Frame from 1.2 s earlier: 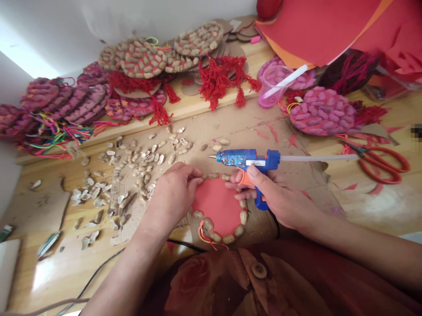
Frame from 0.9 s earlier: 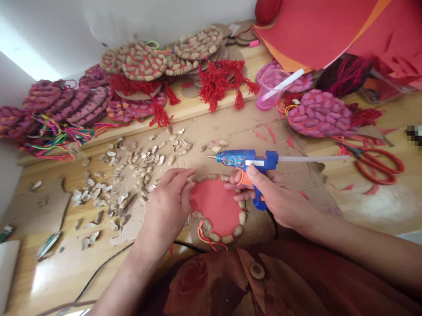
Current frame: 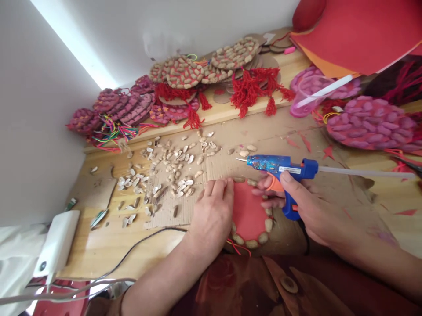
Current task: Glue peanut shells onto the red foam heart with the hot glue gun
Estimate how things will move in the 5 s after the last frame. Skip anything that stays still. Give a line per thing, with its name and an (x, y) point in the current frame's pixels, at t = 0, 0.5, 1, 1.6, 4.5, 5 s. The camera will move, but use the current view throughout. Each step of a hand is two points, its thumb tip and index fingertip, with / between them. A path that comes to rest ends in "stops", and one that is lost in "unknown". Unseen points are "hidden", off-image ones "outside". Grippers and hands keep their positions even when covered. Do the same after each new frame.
blue hot glue gun: (285, 170) (288, 170) (293, 164) (292, 165) (303, 171) (296, 170)
red foam heart with peanut shell border: (247, 212) (247, 212) (246, 217) (242, 215) (238, 216) (238, 216)
left hand: (221, 198)/(231, 180) (223, 196)/(230, 179) (211, 197)/(225, 173) (218, 220)/(213, 194) (179, 171)/(179, 169) (186, 174)/(189, 175)
right hand: (277, 173)/(264, 181) (282, 171)/(267, 181) (292, 162)/(275, 177) (292, 162)/(275, 177) (299, 176)/(279, 190) (292, 171)/(283, 206)

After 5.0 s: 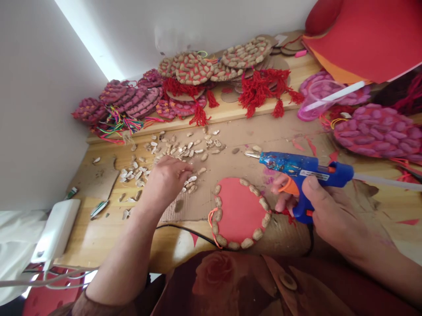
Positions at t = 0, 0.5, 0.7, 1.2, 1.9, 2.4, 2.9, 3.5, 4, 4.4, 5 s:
blue hot glue gun: (303, 172) (304, 172) (305, 171) (314, 186) (299, 197) (294, 196) (293, 195) (293, 194) (291, 194) (291, 200) (287, 201)
peanut shell half: hidden hidden (187, 169) (197, 183) (229, 194) (231, 194) (231, 194) (228, 193) (228, 192) (220, 184) (223, 185)
left hand: (189, 170)/(192, 171) (186, 171)/(190, 172) (187, 172)/(190, 173) (199, 183)/(195, 183) (229, 194)/(225, 195) (232, 194)/(228, 196) (231, 193)/(229, 195) (228, 193)/(227, 195) (228, 192)/(225, 195) (218, 186)/(219, 189) (222, 187)/(220, 189)
right hand: (300, 173)/(288, 207) (299, 172)/(300, 202) (302, 170)/(289, 193) (313, 195)/(286, 205) (310, 213)/(280, 226) (298, 212)/(283, 231) (298, 211)/(283, 230) (296, 207)/(284, 228) (294, 206)/(287, 228) (295, 214)/(286, 235) (291, 217)/(284, 234)

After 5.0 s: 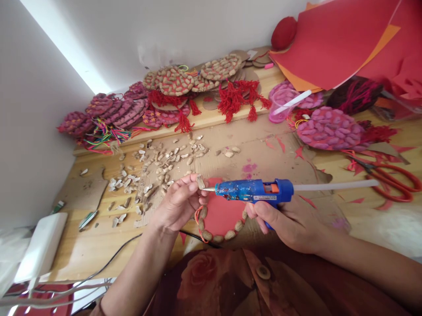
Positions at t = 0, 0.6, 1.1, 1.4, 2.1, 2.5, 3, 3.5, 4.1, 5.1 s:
blue hot glue gun: (255, 191) (253, 191) (253, 190) (253, 190) (261, 172) (262, 167) stops
peanut shell half: (201, 183) (200, 183) (200, 183) (200, 182) (189, 177) (207, 181) hidden hidden hidden hidden
left hand: (199, 184)/(200, 187) (199, 184)/(201, 186) (198, 184)/(201, 186) (198, 184)/(201, 187) (190, 179)/(190, 179) (211, 182)/(214, 182) (211, 180)/(214, 180) (211, 180)/(214, 180) (213, 180)/(215, 181) (210, 178)/(214, 176)
right hand: (255, 203)/(255, 220) (252, 203)/(258, 218) (251, 201)/(260, 219) (251, 200)/(259, 219) (258, 178)/(253, 197) (259, 168)/(247, 182) stops

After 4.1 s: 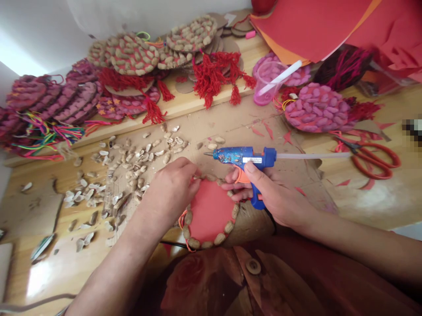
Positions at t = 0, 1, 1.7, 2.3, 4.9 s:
left hand: (196, 178)/(199, 179) (191, 178)/(196, 175) (196, 176)/(202, 177) (197, 176)/(202, 177) (197, 193)/(202, 176)

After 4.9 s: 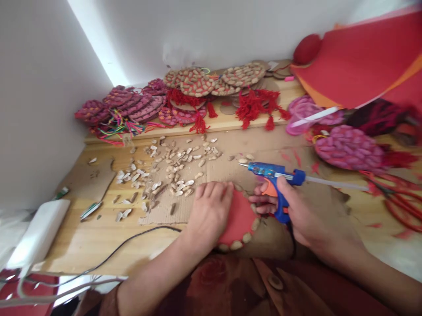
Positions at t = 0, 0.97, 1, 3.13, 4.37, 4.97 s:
blue hot glue gun: hidden (284, 187) (281, 190) (298, 171) (280, 187) (280, 200)
red foam heart with peanut shell border: (233, 216) (227, 216) (227, 216) (223, 216) stops
left hand: (225, 197)/(232, 183) (204, 218)/(204, 192) (204, 218)/(204, 192) (136, 164)/(135, 156) (150, 193)/(147, 168) (124, 214)/(131, 206)

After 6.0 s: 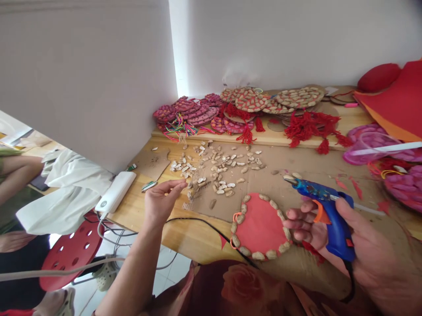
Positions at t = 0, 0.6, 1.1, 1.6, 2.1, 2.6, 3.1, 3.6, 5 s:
left hand: (185, 183)/(184, 182) (189, 178)/(191, 178) (193, 180)/(194, 174) (195, 177)/(198, 174) (195, 178)/(197, 174) (199, 181)/(195, 170) (197, 180)/(197, 177) (198, 179)/(193, 166) (166, 183)/(168, 177)
right hand: (346, 214)/(325, 218) (325, 199)/(306, 204) (321, 201)/(311, 205) (319, 207)/(309, 205) (325, 204)/(313, 205) (323, 203)/(312, 204) (322, 204)/(313, 203) (326, 204)/(317, 203) (320, 212)/(316, 214)

